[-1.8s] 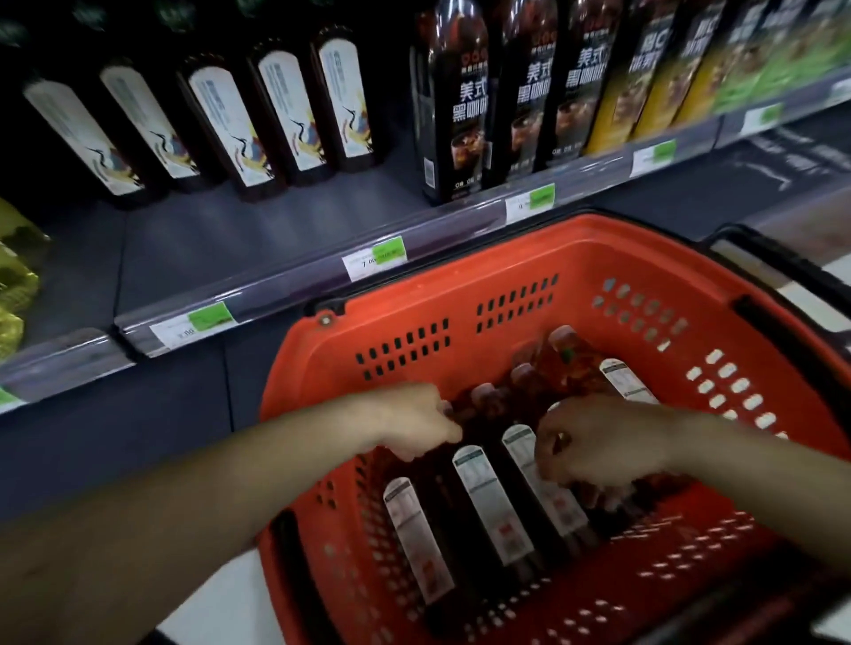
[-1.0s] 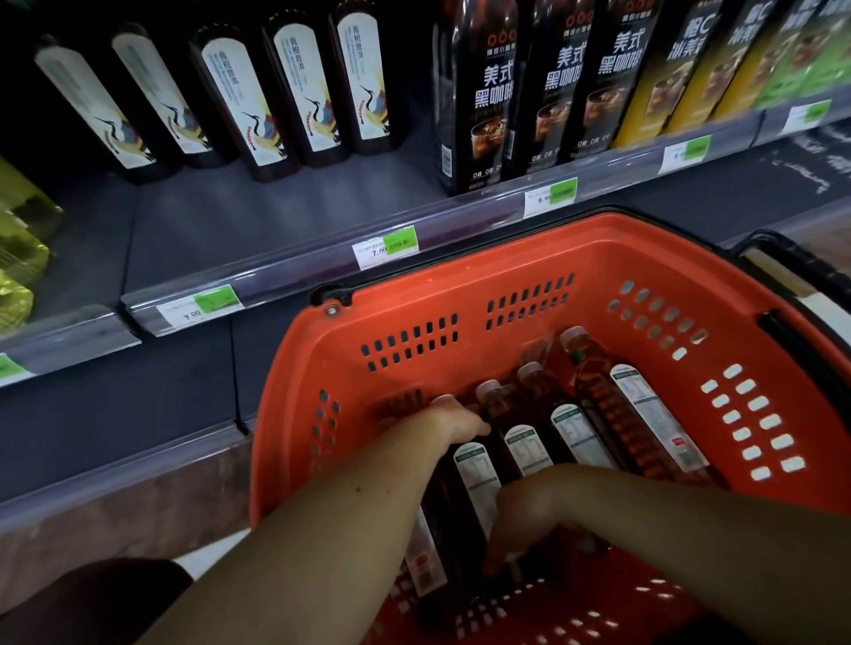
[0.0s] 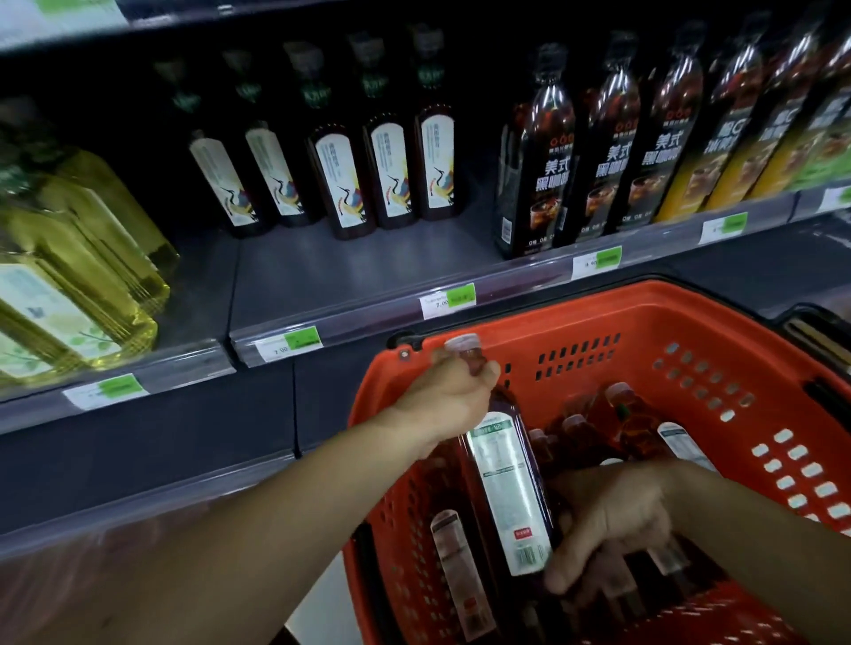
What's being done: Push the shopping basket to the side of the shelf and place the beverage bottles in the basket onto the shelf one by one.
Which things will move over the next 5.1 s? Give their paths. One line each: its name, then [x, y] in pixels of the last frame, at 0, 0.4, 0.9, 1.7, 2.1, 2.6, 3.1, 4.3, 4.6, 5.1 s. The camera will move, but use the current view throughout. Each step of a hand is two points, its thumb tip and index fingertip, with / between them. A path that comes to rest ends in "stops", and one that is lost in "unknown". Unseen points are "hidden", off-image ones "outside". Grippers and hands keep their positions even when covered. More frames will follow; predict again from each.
dark tea bottle with white label: [507, 481] [379, 292] [258, 198] [294, 191] [297, 194] [290, 186] [284, 186] [271, 190] [272, 186] [274, 171]
left hand: [496, 356]/[484, 367] [346, 180]/[335, 197] [275, 136]/[258, 138] [326, 165]/[262, 141] [329, 260]/[300, 214] [345, 252]/[293, 222] [320, 279]/[308, 226] [286, 250]/[248, 195] [296, 254]/[251, 200] [288, 233]/[260, 191]
right hand: outside/[636, 642] [457, 400]/[432, 352] [307, 286]/[317, 254] [320, 273]/[340, 236] [322, 286]/[339, 229] [337, 270]/[328, 222] [305, 263]/[330, 249] [289, 263]/[302, 182] [290, 252]/[316, 196] [283, 255]/[312, 187]

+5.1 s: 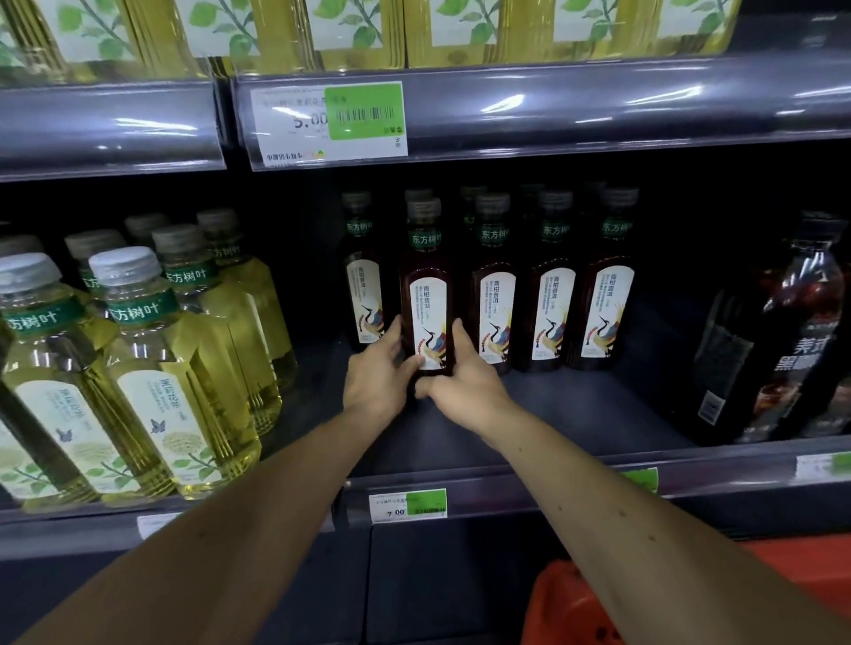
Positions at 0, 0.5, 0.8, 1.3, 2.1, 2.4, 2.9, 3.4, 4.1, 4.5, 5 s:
dark tea bottle with white label: [428, 298] [427, 289] [428, 290] [425, 287] [435, 298] [435, 298] [435, 301] [435, 301] [440, 318] stops
left hand: [419, 361]/[399, 313] [420, 346]/[403, 308] [417, 354]/[402, 319] [449, 344]/[414, 322] [463, 367]/[408, 341] [464, 371]/[407, 345] [436, 372]/[402, 322] [421, 376]/[406, 315] [524, 548]/[527, 483] outside outside
right hand: [418, 388]/[458, 317] [421, 367]/[455, 310] [420, 374]/[447, 323] [453, 302]/[440, 280] [420, 211]/[425, 216] [420, 213]/[422, 213] [450, 227]/[446, 227] [478, 287]/[452, 244] [744, 577]/[707, 531] outside outside

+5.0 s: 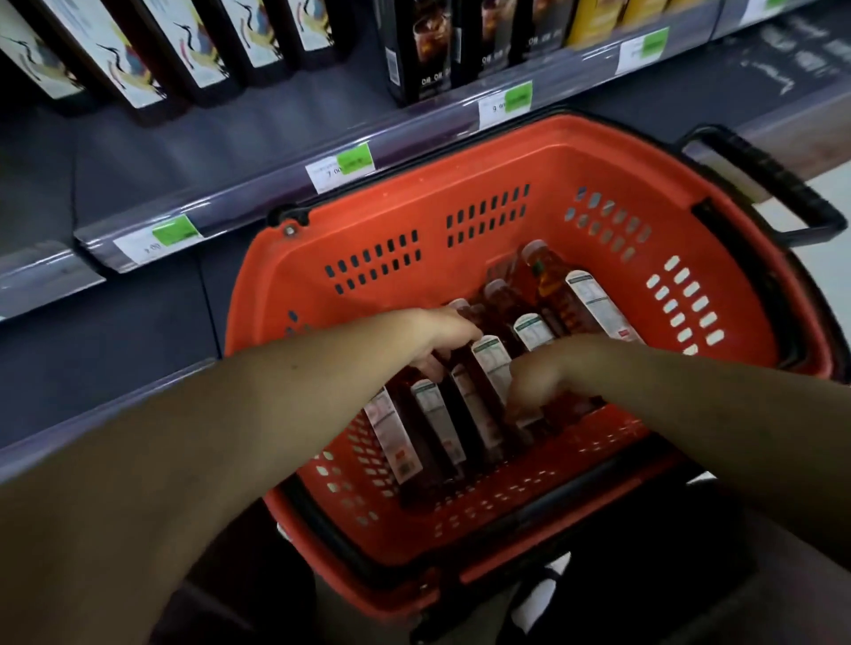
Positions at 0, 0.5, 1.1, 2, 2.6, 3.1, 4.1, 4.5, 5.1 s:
dark tea bottle with white label: [500, 376] [502, 386] [455, 356] [117, 125] outside outside outside outside outside
left hand: [482, 337]/[460, 335] [512, 343]/[482, 356] [470, 305]/[439, 304] outside/[78, 34] outside outside [86, 120]/outside [83, 115]/[1, 87] [69, 127]/outside
right hand: [505, 416]/[518, 407] [511, 414]/[520, 393] [480, 436]/[466, 423] [177, 245]/[204, 219] [25, 182]/[49, 148] [7, 153]/[53, 111] [67, 161]/[62, 72] [72, 167]/[47, 71] [65, 167]/[34, 85]

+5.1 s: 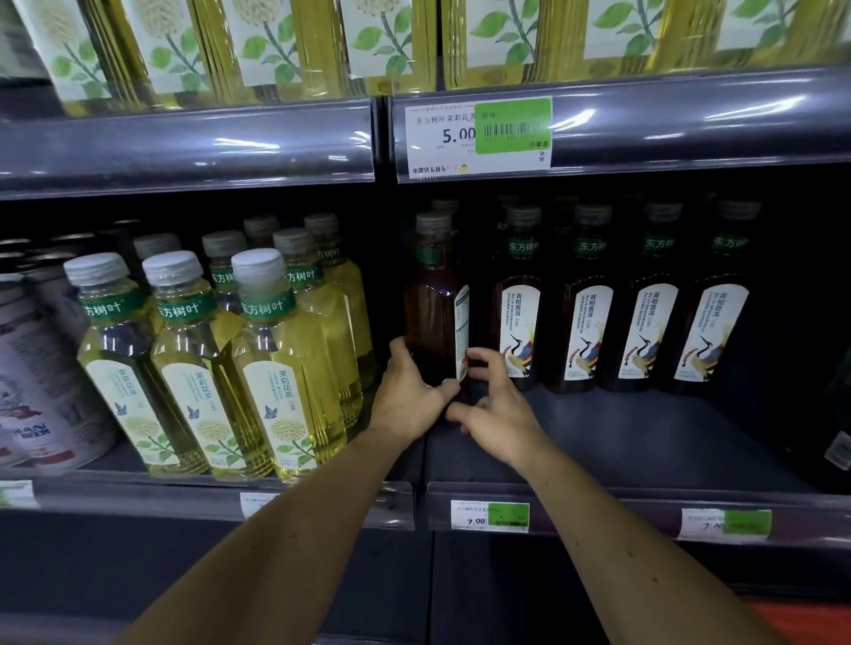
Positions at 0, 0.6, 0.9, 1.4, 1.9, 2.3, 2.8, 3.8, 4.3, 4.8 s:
left hand: [452, 379]/[414, 342] [458, 376]/[416, 343] [453, 367]/[408, 341] [449, 371]/[416, 336] [444, 375]/[422, 304] [443, 383]/[422, 317] [443, 384]/[421, 328] outside outside outside
right hand: [445, 416]/[459, 353] [448, 413]/[464, 350] [446, 412]/[458, 351] [436, 415]/[471, 341] [442, 404]/[475, 327] [444, 399]/[471, 332] [447, 385]/[473, 332] outside outside outside

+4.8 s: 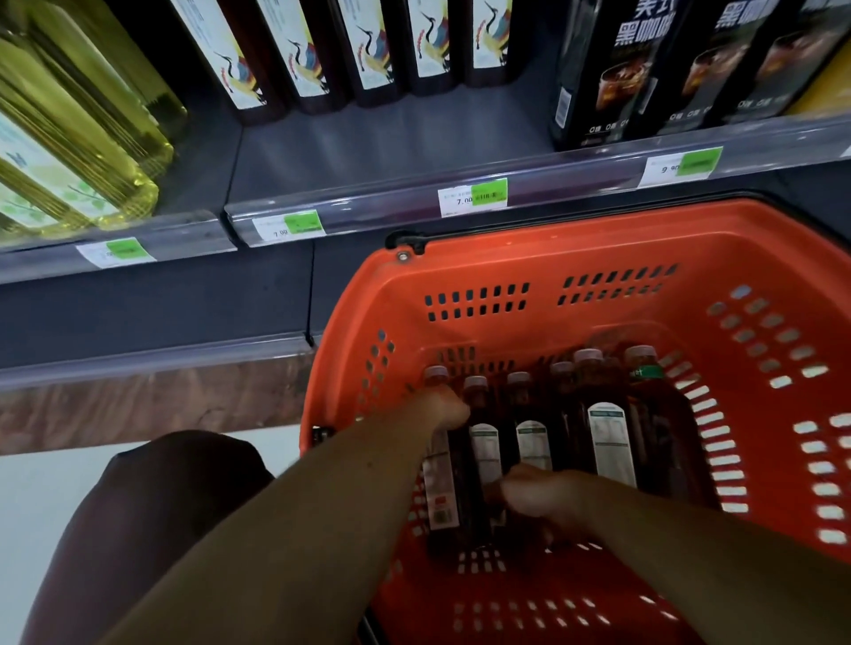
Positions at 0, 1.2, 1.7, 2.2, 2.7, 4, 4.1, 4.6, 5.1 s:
dark tea bottle with white label: [444, 472] [476, 326] [347, 58] outside outside outside outside stops
left hand: [474, 401]/[452, 398] [538, 320]/[451, 262] [405, 31]/outside outside outside [440, 122]/[446, 29] [453, 118]/[464, 34] [467, 89]/[443, 27] [461, 108]/[447, 40]
right hand: [492, 497]/[487, 506] [550, 321]/[531, 361] [459, 73]/[457, 149] [486, 58]/[474, 70] [500, 88]/[503, 105] [461, 94]/[519, 38] [449, 100]/[504, 39] [461, 101]/[510, 12] [452, 112]/[518, 28]

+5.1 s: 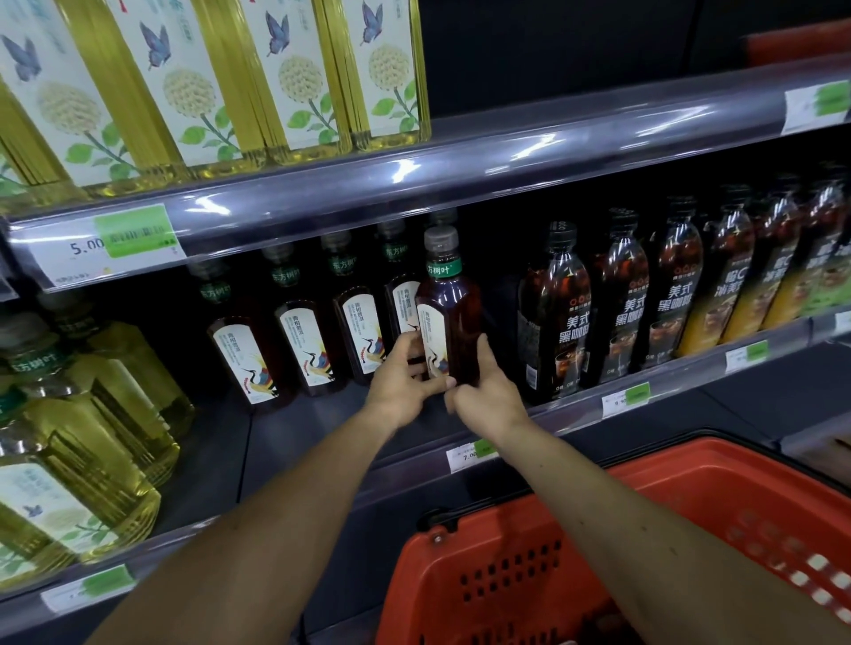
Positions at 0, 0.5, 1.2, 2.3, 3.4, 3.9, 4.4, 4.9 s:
left hand: [452, 383]/[430, 338] [458, 375]/[434, 327] [461, 369]/[431, 329] [443, 395]/[435, 337] [653, 602]/[638, 576] outside/[647, 630] outside [663, 643]/[607, 635]
right hand: [451, 391]/[484, 331] [454, 406]/[483, 341] [468, 392]/[492, 329] [468, 394]/[496, 327] outside outside outside outside

